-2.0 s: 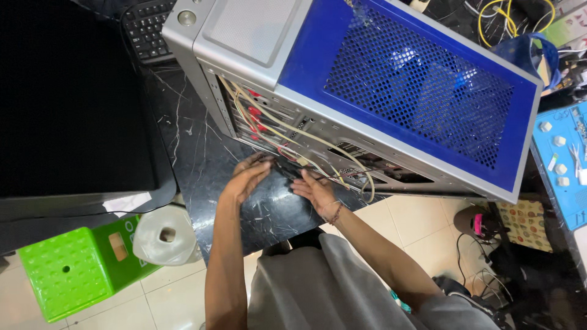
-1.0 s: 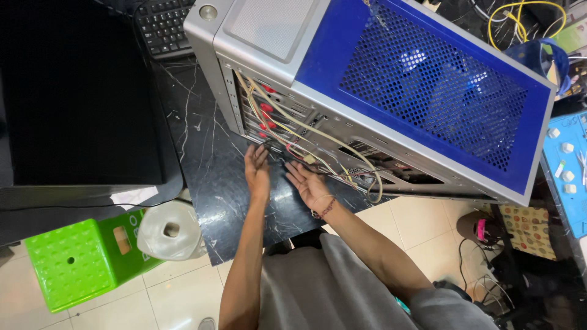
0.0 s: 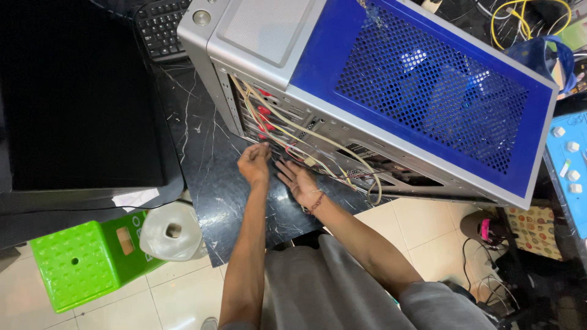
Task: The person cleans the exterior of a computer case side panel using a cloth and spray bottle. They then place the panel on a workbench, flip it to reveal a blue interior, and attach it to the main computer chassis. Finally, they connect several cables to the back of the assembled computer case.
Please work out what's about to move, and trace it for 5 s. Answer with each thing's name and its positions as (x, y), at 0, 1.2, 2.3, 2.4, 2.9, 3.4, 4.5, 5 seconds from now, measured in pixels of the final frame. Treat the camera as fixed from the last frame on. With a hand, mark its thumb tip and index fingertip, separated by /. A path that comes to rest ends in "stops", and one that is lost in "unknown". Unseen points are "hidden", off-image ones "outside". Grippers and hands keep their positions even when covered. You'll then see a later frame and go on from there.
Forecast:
bundle of computer wires: (284, 155) (288, 157) (293, 155) (296, 158) (316, 167) (322, 166) (427, 150) hidden
left hand: (270, 140)/(263, 140) (283, 149)/(275, 147) (273, 151)/(273, 147) (274, 152)/(276, 150) (304, 171)/(307, 171) (304, 165)/(309, 170) (392, 59)/(390, 69) outside
right hand: (285, 160)/(282, 155) (283, 165)/(279, 160) (313, 203)/(307, 203) (318, 202)/(311, 202) (334, 191)/(329, 191) (342, 189)/(334, 205) (494, 118)/(462, 87) outside

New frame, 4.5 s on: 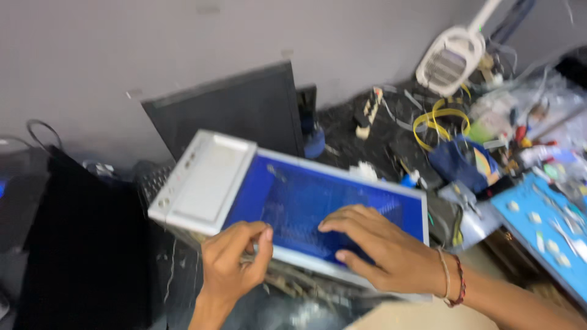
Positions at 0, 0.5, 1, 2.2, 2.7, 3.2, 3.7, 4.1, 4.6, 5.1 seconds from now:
blue computer side panel: hidden (214, 73) (210, 76) (209, 48) (320, 67) (404, 240) (360, 234) (348, 326) outside outside
left hand: (267, 233)/(269, 237) (197, 142)/(199, 141) (185, 124)/(178, 102) (148, 95)/(139, 106) (65, 86)/(175, 91) outside/(273, 263) outside outside/(201, 316) outside outside
right hand: (338, 260)/(320, 239) (297, 151)/(286, 128) (270, 106)/(260, 84) (306, 59)/(320, 51) (516, 65)/(499, 70) (504, 256)/(497, 248) (509, 301)/(515, 255) outside outside outside

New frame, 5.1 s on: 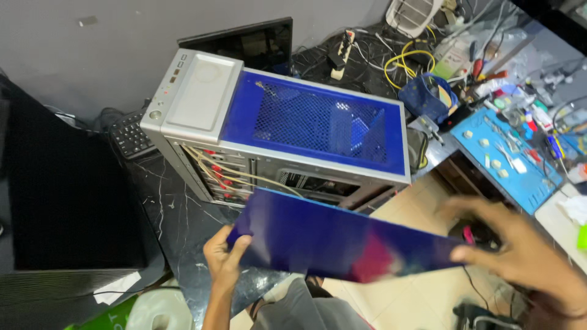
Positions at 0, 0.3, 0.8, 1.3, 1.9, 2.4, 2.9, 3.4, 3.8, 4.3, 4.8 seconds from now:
blue computer side panel: (344, 238) (324, 233) (289, 200) (285, 195) (281, 190) (282, 188) (280, 187) stops
left hand: (251, 242)/(245, 250) (235, 234)/(234, 237) (220, 200)/(209, 199) (227, 196)/(215, 205) (236, 199)/(226, 211) (236, 199)/(229, 213) (235, 199)/(230, 213) (230, 196)/(228, 210) (228, 191)/(229, 205) stops
right hand: (453, 259)/(445, 219) (410, 240)/(410, 230) (350, 195)/(353, 196) (343, 189)/(348, 189) (344, 184)/(347, 185) (341, 182)/(336, 175) (340, 182)/(338, 167) (336, 179)/(338, 167) (330, 175)/(340, 167) (332, 175)/(337, 169) (333, 176)/(338, 172)

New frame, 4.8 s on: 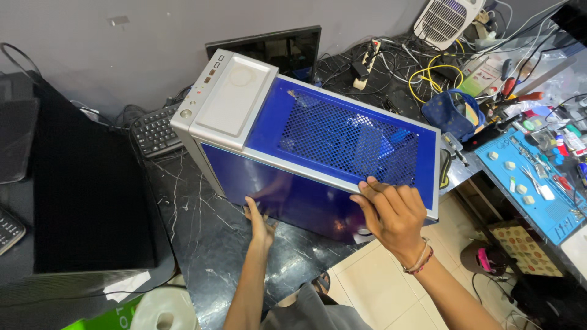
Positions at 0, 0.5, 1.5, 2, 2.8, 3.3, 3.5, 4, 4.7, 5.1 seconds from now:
blue computer side panel: (295, 194) (294, 194) (295, 190) (292, 192) (288, 202) (294, 207) (295, 207) (304, 201) (309, 203) (304, 200)
left hand: (246, 196)/(245, 209) (254, 198)/(247, 210) (239, 195)/(191, 160) (238, 193)/(215, 162) (229, 205)/(214, 189) (229, 206)/(213, 190) (228, 207)/(212, 190) (230, 206)/(213, 186) (230, 201)/(213, 187) (232, 198)/(212, 182)
right hand: (357, 197)/(363, 193) (354, 201)/(362, 198) (320, 198)/(319, 141) (321, 199)/(319, 143) (319, 210)/(320, 157) (395, 234)/(449, 196) (375, 230)/(399, 204) (382, 217)/(405, 198) (379, 215)/(402, 190) (412, 214)/(409, 186)

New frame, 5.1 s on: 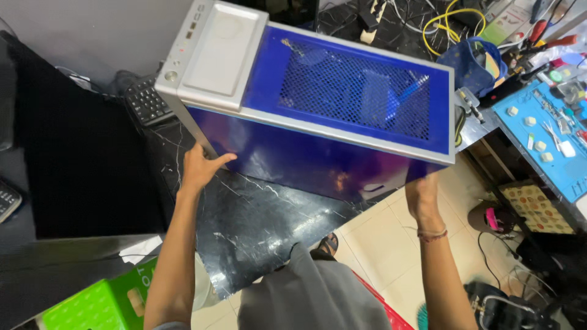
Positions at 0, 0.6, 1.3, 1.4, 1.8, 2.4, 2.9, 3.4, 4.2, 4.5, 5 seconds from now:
blue computer side panel: (307, 160) (304, 155) (297, 159) (292, 161) (287, 161) (289, 162) (295, 163) (296, 166) (290, 164) (291, 162) (295, 164)
left hand: (234, 161)/(212, 145) (235, 167)/(215, 149) (235, 166)/(219, 148) (236, 165)/(220, 148) (236, 165)/(219, 147) (235, 170)/(221, 153) (239, 168)/(224, 159) (244, 171)/(228, 153) (236, 170)/(223, 158) (234, 166)/(223, 151) (232, 165)/(220, 153)
right hand: (422, 170)/(419, 141) (474, 154)/(439, 127) (437, 157)/(426, 152) (386, 187)/(389, 175) (351, 199)/(362, 200) (348, 203)/(361, 201) (350, 202)/(365, 215) (353, 202)/(359, 204) (351, 197)/(363, 200) (350, 197)/(362, 200) (348, 198)/(360, 190)

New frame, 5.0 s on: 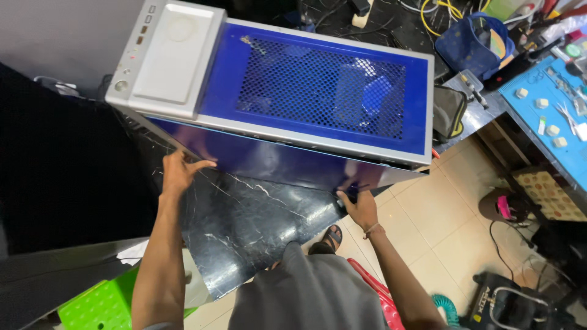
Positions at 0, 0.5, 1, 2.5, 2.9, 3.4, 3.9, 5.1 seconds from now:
blue computer side panel: (280, 162) (281, 162) (282, 161) (287, 156) (287, 162) (292, 165) (295, 158) (289, 156)
left hand: (214, 166)/(202, 155) (215, 171)/(202, 158) (217, 171)/(198, 158) (225, 157)/(185, 145) (222, 159)/(184, 151) (220, 161)/(188, 158) (223, 151)/(188, 151) (213, 148)/(179, 131)
right hand: (337, 195)/(350, 187) (346, 189)/(364, 178) (349, 185)/(369, 173) (363, 173)/(385, 159) (364, 179)/(389, 176) (370, 180)/(395, 169) (377, 172)/(392, 169) (380, 170)/(385, 164)

